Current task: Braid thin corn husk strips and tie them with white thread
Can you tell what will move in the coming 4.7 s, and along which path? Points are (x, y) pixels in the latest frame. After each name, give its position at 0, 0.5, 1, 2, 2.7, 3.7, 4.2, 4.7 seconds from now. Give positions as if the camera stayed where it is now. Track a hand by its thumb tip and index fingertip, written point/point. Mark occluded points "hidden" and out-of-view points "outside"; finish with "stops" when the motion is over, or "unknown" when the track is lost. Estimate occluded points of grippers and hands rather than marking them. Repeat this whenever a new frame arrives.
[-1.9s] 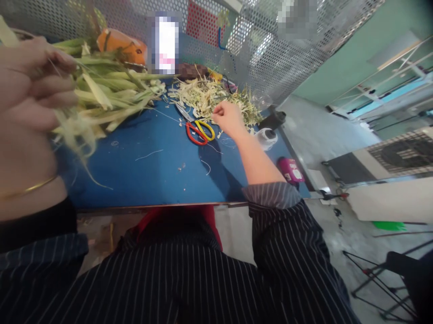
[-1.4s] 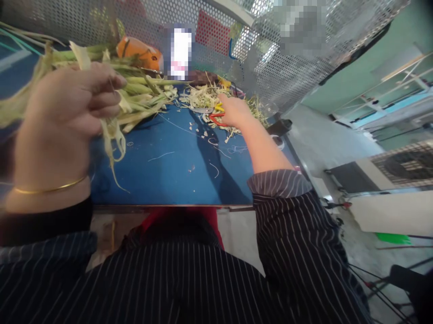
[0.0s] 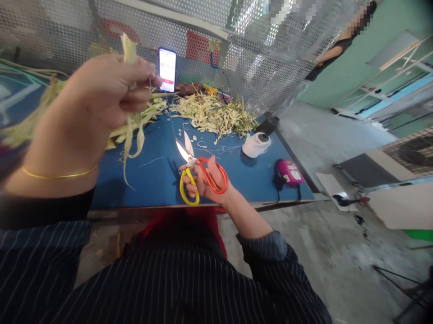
red and yellow scissors: (196, 171) (205, 158) (220, 149) (215, 146) stops
bundle of thin corn husk strips: hidden (135, 116) (151, 125) (171, 161) (173, 156) (181, 144) (182, 139) (183, 138)
right hand: (212, 152)/(185, 168) (208, 141)/(195, 153) (220, 150)/(225, 147) (195, 133)/(193, 134) (221, 125)/(219, 122) (178, 146)/(183, 153) (184, 143)/(184, 143) (191, 136)/(193, 148)

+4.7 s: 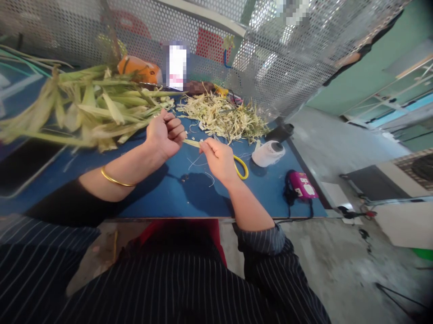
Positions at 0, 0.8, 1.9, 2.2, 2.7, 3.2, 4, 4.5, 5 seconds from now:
bundle of thin corn husk strips: (191, 143) (193, 141) (199, 138) (190, 151) (182, 158) (186, 159) (185, 162) (176, 166) (204, 156)
left hand: (168, 107)/(166, 121) (183, 106)/(185, 99) (201, 136)/(204, 144) (207, 142)/(208, 151) (202, 135)/(205, 143) (206, 145)/(206, 150) (203, 141)/(205, 145) (202, 142)/(205, 149) (207, 155)/(207, 163)
right hand: (201, 142)/(201, 155) (212, 139)/(213, 150) (238, 127)/(230, 130) (209, 139)/(208, 139) (217, 136)/(211, 135) (212, 142)/(211, 141) (213, 142)/(214, 148) (214, 142)/(217, 146) (216, 141)/(220, 145)

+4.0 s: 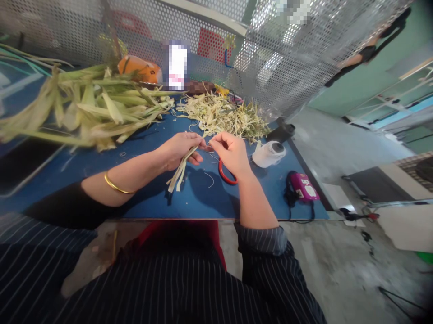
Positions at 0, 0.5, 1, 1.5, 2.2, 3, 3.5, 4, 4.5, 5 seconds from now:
bundle of thin corn husk strips: (184, 162) (174, 166) (203, 156) (151, 145) (163, 162) (212, 152) (194, 158) (162, 156) (168, 158) (195, 147)
left hand: (202, 141)/(204, 145) (201, 142)/(204, 149) (206, 156)/(206, 164) (196, 134)/(198, 138) (195, 131)/(197, 137) (208, 150)/(209, 158) (198, 160)/(200, 167) (195, 137)/(196, 141) (193, 128)/(197, 133) (203, 144)/(205, 150)
right hand: (212, 142)/(213, 148) (213, 142)/(216, 146) (215, 140)/(219, 145) (202, 146)/(203, 152) (202, 146)/(202, 151) (216, 136)/(220, 141) (208, 140)/(210, 150) (205, 139)/(204, 146) (204, 143)/(205, 151) (210, 142)/(209, 147)

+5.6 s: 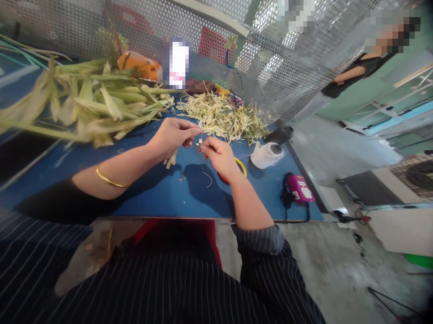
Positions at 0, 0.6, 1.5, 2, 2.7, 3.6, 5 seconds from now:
bundle of thin corn husk strips: (173, 158) (195, 146) (182, 156) (189, 160) (192, 170) (192, 183) (191, 179)
left hand: (201, 131)/(202, 134) (204, 142)/(204, 144) (206, 140)/(204, 142) (209, 144)/(207, 145) (199, 151)/(199, 157) (188, 161)/(182, 165) unknown
right hand: (200, 147)/(202, 153) (222, 131)/(221, 132) (249, 126)/(248, 129) (209, 139)/(209, 143) (207, 139)/(205, 140) (187, 158)/(184, 156) (189, 151)/(188, 149)

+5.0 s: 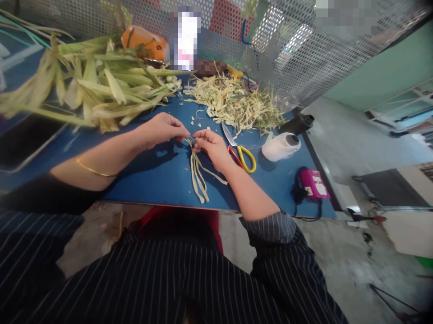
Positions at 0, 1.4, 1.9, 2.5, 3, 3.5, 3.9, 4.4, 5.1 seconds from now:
bundle of thin corn husk strips: (197, 168) (197, 170) (182, 168) (183, 166) (183, 164) (178, 161) (182, 163) (180, 163) (186, 165)
right hand: (196, 139)/(195, 138) (201, 144)/(201, 145) (205, 140)/(206, 143) (202, 140)/(200, 131) (200, 141)/(201, 135) (198, 139)/(197, 136) (202, 137)/(201, 139) (201, 136)/(202, 141) (201, 135)/(205, 138)

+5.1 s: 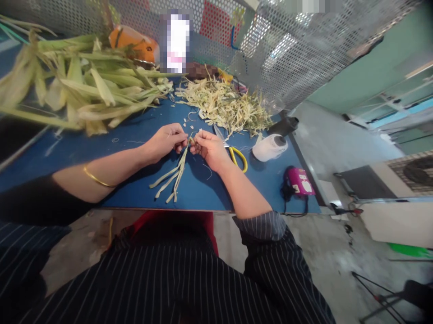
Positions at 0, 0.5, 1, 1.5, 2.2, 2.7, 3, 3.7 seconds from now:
left hand: (189, 137)/(184, 140) (186, 135)/(182, 138) (192, 142)/(188, 146) (192, 152)/(195, 149) (193, 149)/(192, 148) (194, 148)/(191, 147) (194, 146)/(192, 145) (193, 140)/(187, 139)

